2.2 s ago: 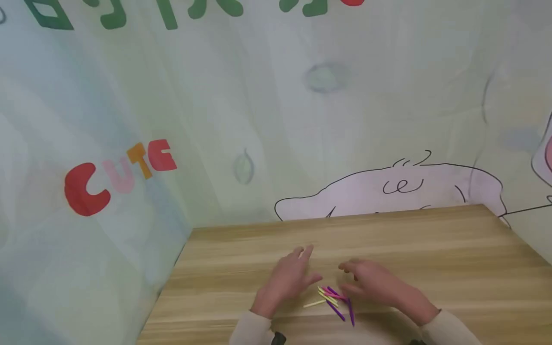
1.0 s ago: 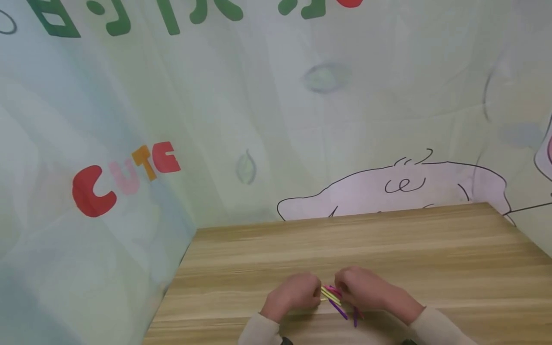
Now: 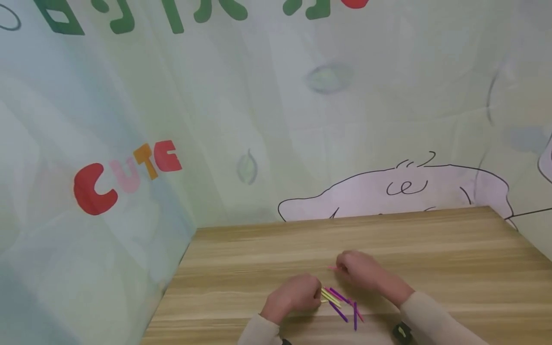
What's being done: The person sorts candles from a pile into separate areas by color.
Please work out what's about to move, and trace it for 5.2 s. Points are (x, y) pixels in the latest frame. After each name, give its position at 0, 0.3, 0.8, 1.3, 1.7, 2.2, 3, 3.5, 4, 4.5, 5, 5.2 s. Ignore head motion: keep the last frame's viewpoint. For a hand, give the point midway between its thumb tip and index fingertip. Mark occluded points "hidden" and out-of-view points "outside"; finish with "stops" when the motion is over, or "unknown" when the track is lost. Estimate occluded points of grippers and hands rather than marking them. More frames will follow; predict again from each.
pink candle: (334, 268) (333, 259) (333, 257) (335, 256) stops
pink candle: (335, 296) (335, 296) (335, 296) (335, 296) (335, 296) (335, 296) (332, 293) (330, 292) (330, 292) (330, 293) (332, 276) (333, 272)
right hand: (327, 270) (326, 260) (325, 258) (329, 256) (333, 259) (325, 290) (329, 297) (329, 298) (329, 299) (328, 299) (330, 281) (331, 276)

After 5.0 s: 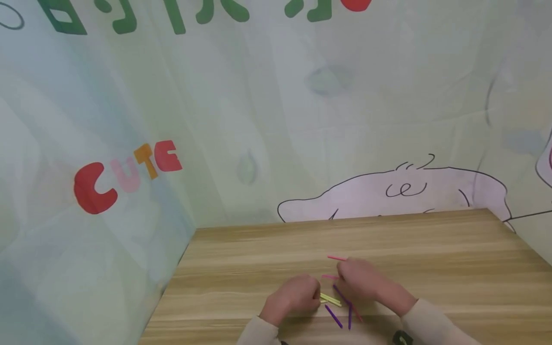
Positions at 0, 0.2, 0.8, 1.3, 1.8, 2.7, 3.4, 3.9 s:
pink candle: (331, 277) (332, 273) (338, 268) (340, 261) (340, 259) (337, 266) stops
right hand: (330, 282) (331, 277) (335, 267) (338, 262) (338, 261) (331, 273) (329, 300) (329, 302)

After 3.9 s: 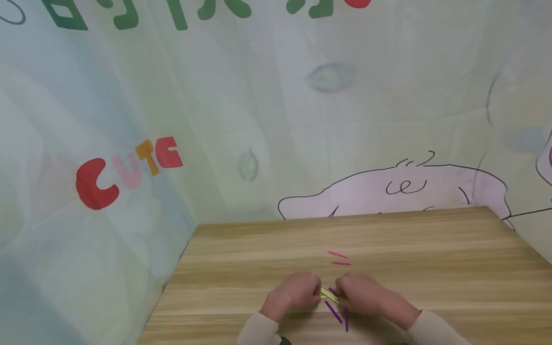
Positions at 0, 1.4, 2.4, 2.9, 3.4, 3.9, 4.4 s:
yellow candle: (323, 297) (305, 291) (286, 286) (285, 286) (285, 286) hidden hidden
left hand: (305, 296) (289, 291) (270, 285) (270, 285) (272, 286) (276, 284) (304, 286)

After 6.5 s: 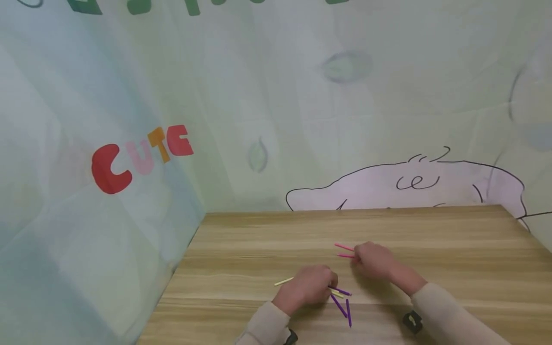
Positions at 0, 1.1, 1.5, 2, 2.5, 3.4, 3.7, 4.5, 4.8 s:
yellow candle: (337, 291) (337, 291) (337, 291) (337, 291) (337, 291) (334, 291) (331, 291) (330, 287) (318, 281)
left hand: (319, 289) (319, 289) (319, 288) (319, 288) (318, 288) (317, 289) (314, 286) (308, 285) (300, 280)
right hand: (344, 263) (346, 253) (346, 251) (344, 260) (338, 275) (331, 293) stops

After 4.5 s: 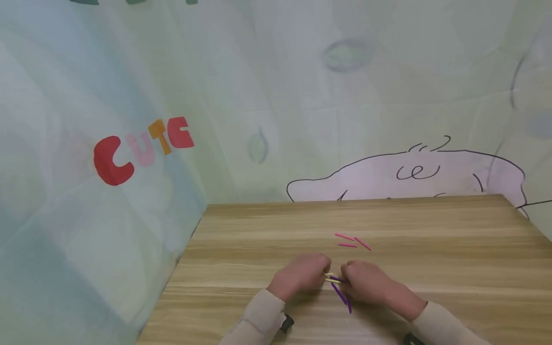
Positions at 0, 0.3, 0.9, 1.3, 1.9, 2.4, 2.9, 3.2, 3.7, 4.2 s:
yellow candle: (329, 275) (317, 269) (294, 270) (289, 270) (289, 270) (286, 271) stops
purple candle: (336, 278) (336, 278) (336, 278) (336, 278) (336, 278) (336, 278) (336, 278) (340, 278) (341, 278) (347, 275)
left hand: (308, 274) (300, 270) (280, 268) (275, 269) (274, 269) (295, 270) (310, 279) (315, 280) stops
right hand: (332, 282) (332, 282) (332, 283) (333, 284) (333, 283) (333, 283) (333, 281) (334, 281) (334, 281) (344, 280)

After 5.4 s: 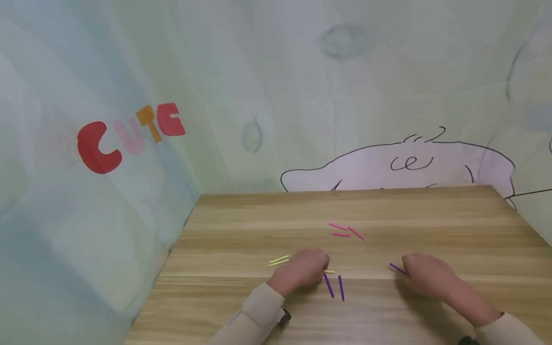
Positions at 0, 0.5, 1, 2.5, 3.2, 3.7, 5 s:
yellow candle: (329, 271) (328, 271) (328, 271) (328, 272) (324, 271) (314, 265) (294, 259)
purple candle: (398, 268) (401, 274) hidden (406, 278) stops
purple candle: (342, 287) (342, 287) (342, 287) (339, 274) (342, 273) (344, 273) (347, 271)
left hand: (307, 271) (307, 271) (307, 271) (306, 271) (305, 269) (296, 264) (278, 259)
right hand: (393, 272) (398, 276) (381, 268) (333, 271) (334, 273) (338, 274) (342, 273)

